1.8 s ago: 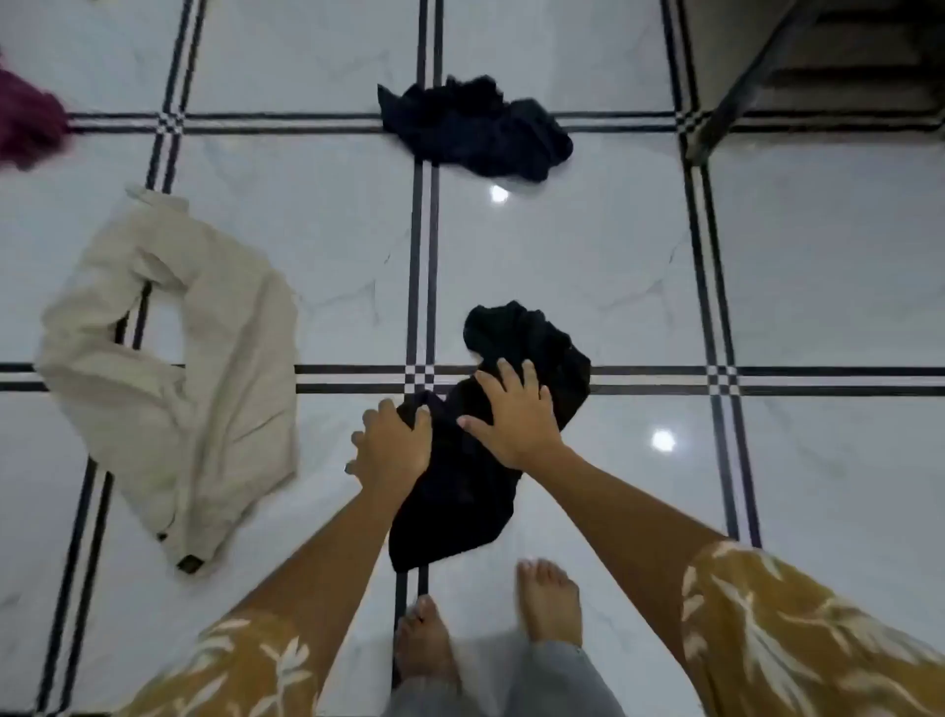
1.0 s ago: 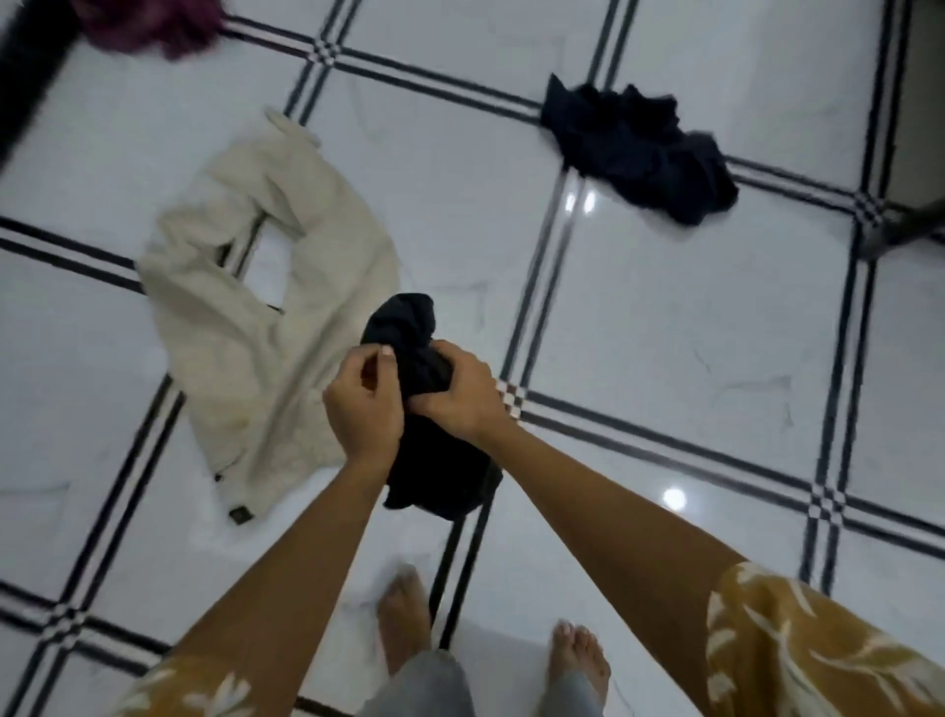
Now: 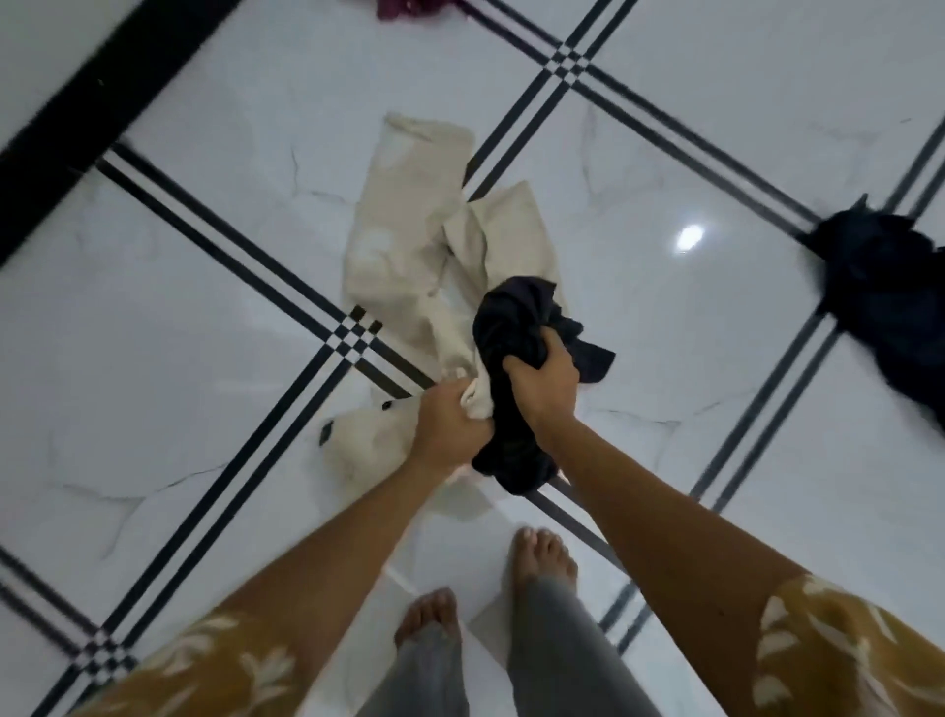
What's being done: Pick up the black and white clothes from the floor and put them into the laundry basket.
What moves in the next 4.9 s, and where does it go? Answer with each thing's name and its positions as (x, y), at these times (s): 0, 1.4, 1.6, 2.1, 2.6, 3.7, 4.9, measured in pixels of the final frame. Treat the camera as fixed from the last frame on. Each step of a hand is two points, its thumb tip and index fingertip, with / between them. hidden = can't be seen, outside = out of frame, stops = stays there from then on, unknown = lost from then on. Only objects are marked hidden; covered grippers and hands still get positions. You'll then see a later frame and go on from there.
black garment: (526, 377) hidden hidden hidden hidden outside outside
cream white trousers: (436, 318) hidden hidden hidden outside outside outside

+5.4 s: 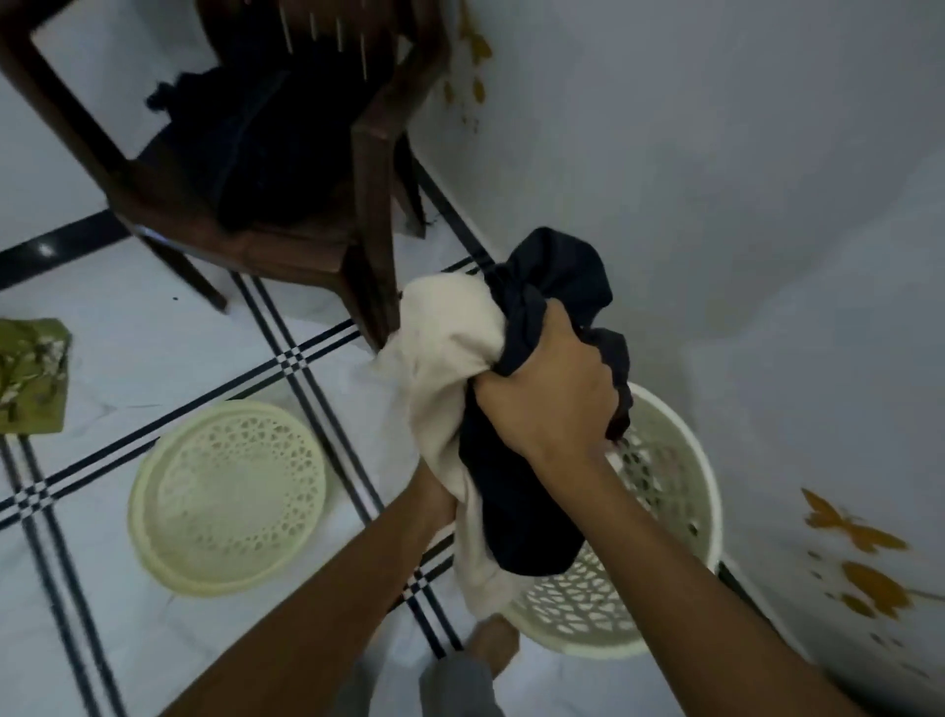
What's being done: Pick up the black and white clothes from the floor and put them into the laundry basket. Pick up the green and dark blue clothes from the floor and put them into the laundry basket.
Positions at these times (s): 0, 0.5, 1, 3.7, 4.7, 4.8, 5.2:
black garment: (543, 399) (639, 464) (624, 440) hidden hidden hidden hidden
cream white trousers: (446, 392) (538, 448) (531, 416) (562, 501) (561, 478) stops
dark gray denim garment: (492, 378) (492, 378) (492, 378) (621, 546) stops
right hand: (482, 365)/(524, 338) (583, 441)/(622, 404) (604, 503)/(622, 475) (608, 578)/(623, 554) outside/(700, 715) outside outside

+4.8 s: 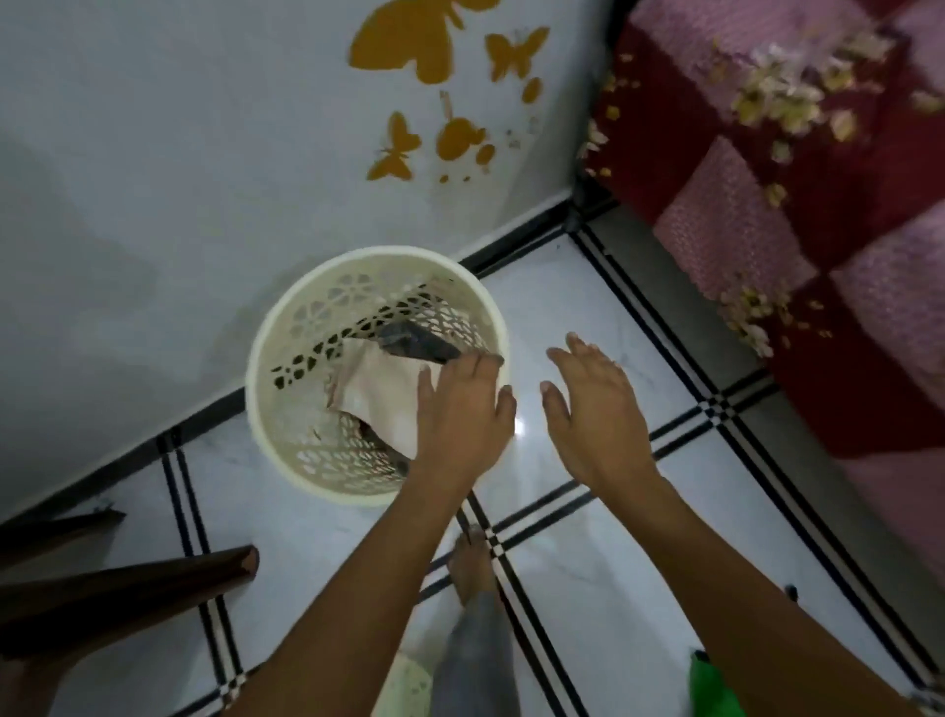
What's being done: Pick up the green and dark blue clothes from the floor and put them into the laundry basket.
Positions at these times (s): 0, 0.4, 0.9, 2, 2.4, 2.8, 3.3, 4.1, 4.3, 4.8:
bright green cloth: (715, 689) (715, 689) (733, 695) outside outside outside outside outside outside (340, 326)
navy blue garment: hidden hidden outside outside outside outside outside outside outside (427, 339)
left hand: (506, 388)/(501, 361) (914, 693)/(896, 641) outside outside outside outside outside outside outside (320, 335)/(314, 254)
right hand: (547, 382)/(551, 347) outside/(935, 705) outside outside outside outside outside outside outside (412, 356)/(421, 296)

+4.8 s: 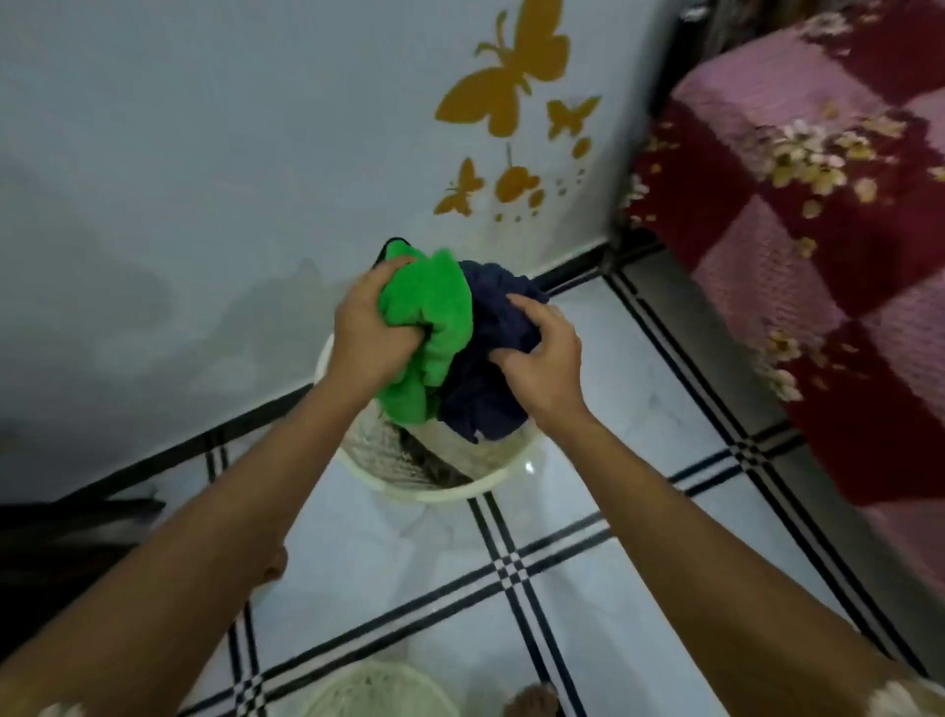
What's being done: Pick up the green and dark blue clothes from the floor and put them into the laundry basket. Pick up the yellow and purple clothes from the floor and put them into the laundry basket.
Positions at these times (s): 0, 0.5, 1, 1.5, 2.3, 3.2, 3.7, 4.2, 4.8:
bright green cloth: (424, 328) (391, 436) stops
navy blue garment: (492, 349) (476, 411) stops
left hand: (423, 327)/(424, 262) (352, 377)/(346, 362) outside outside outside outside outside outside unknown
right hand: (492, 354)/(502, 305) (392, 367)/(382, 346) outside outside outside outside outside outside unknown

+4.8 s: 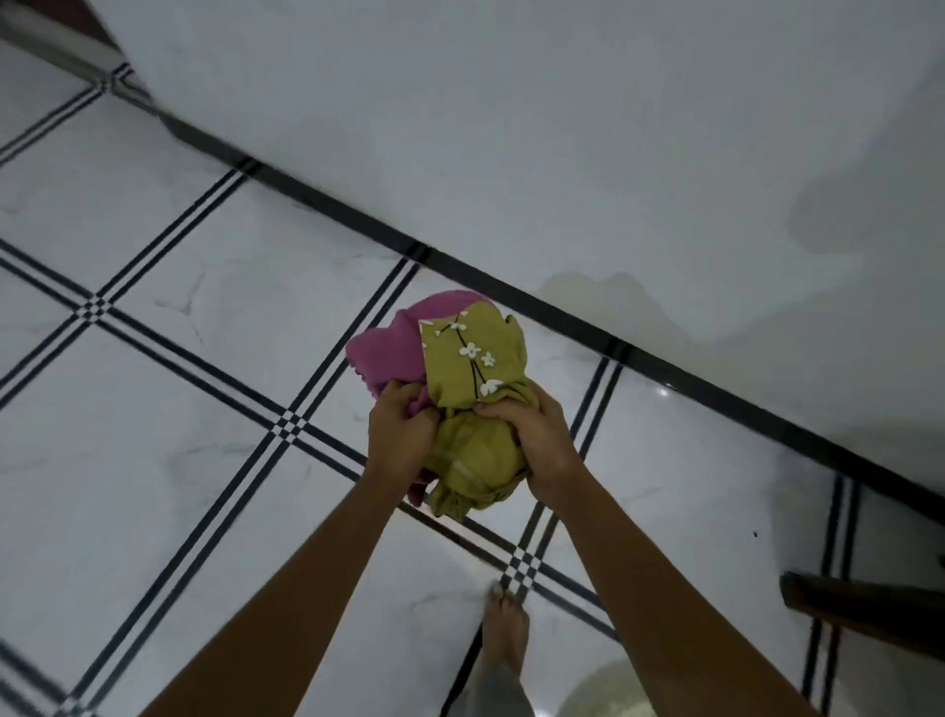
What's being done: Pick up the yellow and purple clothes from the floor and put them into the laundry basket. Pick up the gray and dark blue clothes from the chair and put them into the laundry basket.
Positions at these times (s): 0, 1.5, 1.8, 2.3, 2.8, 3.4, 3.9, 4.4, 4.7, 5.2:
olive yellow floral garment: (475, 402) hidden outside outside stops
purple garment: (399, 358) hidden outside outside stops

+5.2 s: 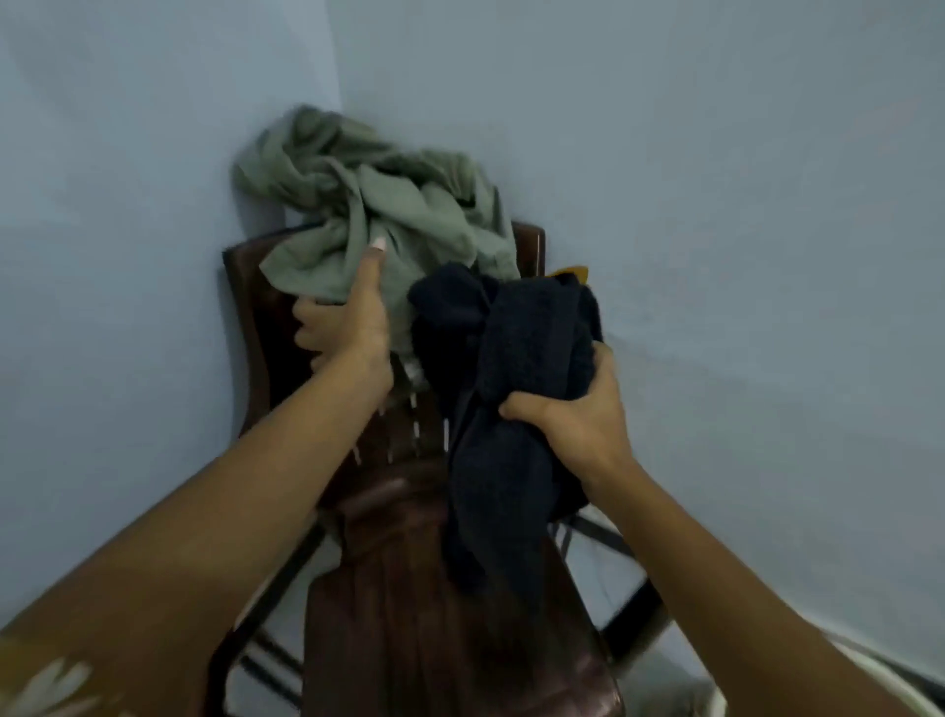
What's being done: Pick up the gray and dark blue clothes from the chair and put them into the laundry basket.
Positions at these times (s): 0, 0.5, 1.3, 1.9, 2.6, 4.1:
dark blue towel: (509, 399) (487, 325) (928, 522) outside outside outside
gray-green garment: (381, 214) (370, 202) (826, 222) (827, 692) (707, 680) hidden
left hand: (379, 238)/(315, 293) (423, 226)/(406, 222) outside outside outside outside
right hand: (502, 400)/(561, 339) (464, 281)/(492, 216) outside outside outside outside

